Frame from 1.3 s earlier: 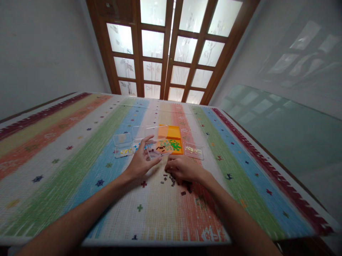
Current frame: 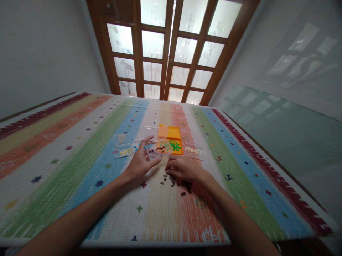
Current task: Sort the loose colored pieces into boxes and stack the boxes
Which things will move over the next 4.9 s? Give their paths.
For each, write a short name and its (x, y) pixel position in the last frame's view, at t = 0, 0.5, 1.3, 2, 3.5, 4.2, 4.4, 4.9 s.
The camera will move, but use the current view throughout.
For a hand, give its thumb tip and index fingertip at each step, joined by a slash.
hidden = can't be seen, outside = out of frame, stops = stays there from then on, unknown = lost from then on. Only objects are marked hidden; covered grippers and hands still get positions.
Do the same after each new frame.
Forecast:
clear plastic box with brown pieces: (158, 145) (158, 145) (159, 145) (169, 160) (169, 159) (163, 152) stops
small brown piece: hidden hidden (170, 174) (169, 167) hidden hidden hidden hidden
left hand: (162, 159)/(155, 138) (162, 159)/(155, 138) (162, 159)/(156, 138) (172, 179)/(170, 152) (172, 178)/(170, 152) (166, 165)/(161, 142) stops
right hand: (168, 172)/(166, 173) (170, 169)/(170, 173) (171, 170)/(171, 170) (171, 168)/(171, 168) (170, 168)/(166, 166) (179, 167)/(183, 170) (180, 173)/(177, 176) (176, 173)/(175, 176)

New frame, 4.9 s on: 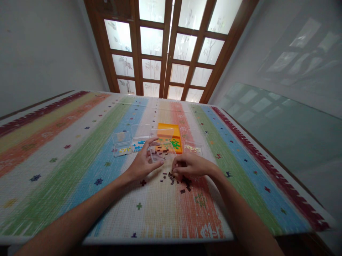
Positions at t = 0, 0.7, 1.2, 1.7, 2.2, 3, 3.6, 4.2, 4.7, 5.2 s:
clear plastic box with brown pieces: (162, 148) (168, 156) (168, 156) (168, 156) (168, 156) (160, 146) (161, 148) (167, 154) (163, 149) (161, 148)
small brown piece: (172, 174) (171, 156) hidden hidden hidden hidden hidden hidden hidden hidden
small brown piece: hidden hidden hidden hidden hidden (167, 173) (165, 167) (172, 153) hidden hidden
left hand: (164, 162)/(159, 140) (168, 173)/(166, 148) (168, 171)/(165, 146) (169, 172)/(166, 147) (169, 171)/(166, 147) (163, 160)/(158, 138) (164, 162)/(159, 139) (168, 170)/(165, 146) (165, 163)/(160, 141) (164, 162)/(159, 140)
right hand: (176, 171)/(175, 173) (173, 155)/(169, 156) (176, 153)/(174, 154) (177, 158)/(170, 157) (177, 159)/(171, 158) (171, 172)/(168, 173) (168, 168)/(166, 168) (175, 154)/(171, 153) (177, 167)/(172, 168) (173, 176)/(171, 177)

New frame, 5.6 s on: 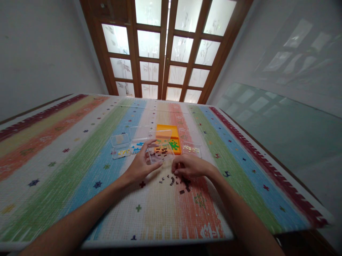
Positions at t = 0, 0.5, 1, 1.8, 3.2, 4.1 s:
clear plastic box with brown pieces: (160, 149) (163, 152) (167, 158) (168, 159) (168, 159) (164, 154)
small brown piece: (173, 173) (173, 162) (163, 167) (163, 170) hidden hidden
left hand: (163, 164)/(157, 142) (165, 167)/(160, 143) (171, 175)/(169, 149) (172, 179)/(169, 152) (172, 178)/(169, 152) (166, 169)/(162, 145)
right hand: (177, 174)/(174, 175) (173, 163)/(173, 163) (165, 166)/(164, 167) (165, 171)/(163, 172) (170, 169)/(166, 170) (179, 170)/(179, 172)

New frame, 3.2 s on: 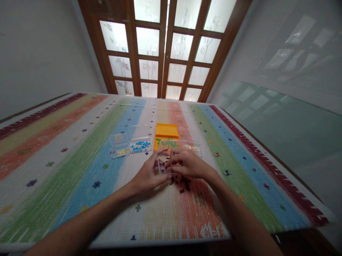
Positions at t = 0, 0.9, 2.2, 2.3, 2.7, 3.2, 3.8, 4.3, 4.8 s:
clear plastic box with brown pieces: (168, 159) (164, 153) (162, 151) (163, 151) (166, 155) (164, 153) stops
small brown piece: hidden hidden (174, 167) (174, 159) (173, 158) hidden hidden hidden hidden
left hand: (171, 178)/(169, 151) (166, 168)/(161, 144) (164, 165)/(160, 142) (165, 166)/(161, 143) (168, 171)/(164, 146) (166, 169)/(163, 145) stops
right hand: (169, 168)/(166, 170) (179, 169)/(179, 171) (174, 170)/(173, 169) (175, 161)/(174, 161) (176, 159)/(173, 160) (180, 161)/(180, 163) (184, 182)/(190, 185) (193, 187)/(189, 188) (192, 185)/(190, 188)

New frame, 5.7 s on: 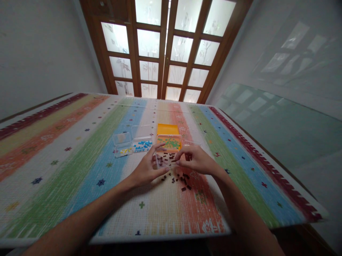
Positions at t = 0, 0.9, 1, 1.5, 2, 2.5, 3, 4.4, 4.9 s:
small brown piece: hidden hidden hidden hidden (186, 177) (183, 162) (175, 161) hidden hidden
right hand: (178, 161)/(176, 163) (175, 162)/(172, 163) (177, 158)/(175, 159) (188, 177)/(187, 179) (189, 179)/(186, 181) (186, 163)/(183, 165) (179, 162)/(175, 165) (181, 154)/(181, 157) (187, 176)/(183, 179)

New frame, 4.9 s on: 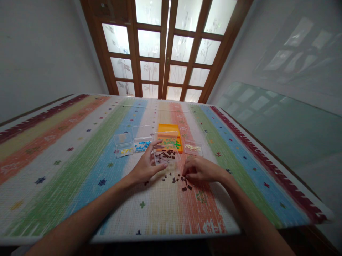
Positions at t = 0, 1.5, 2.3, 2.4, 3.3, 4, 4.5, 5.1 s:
small brown piece: hidden (184, 175) (162, 156) (161, 156) hidden hidden hidden hidden
right hand: (188, 176)/(183, 179) (187, 173)/(185, 178) (165, 157)/(160, 159) (165, 156)/(159, 159) (170, 158)/(157, 154) (185, 163)/(181, 164) (185, 174)/(179, 177) (186, 179)/(182, 182)

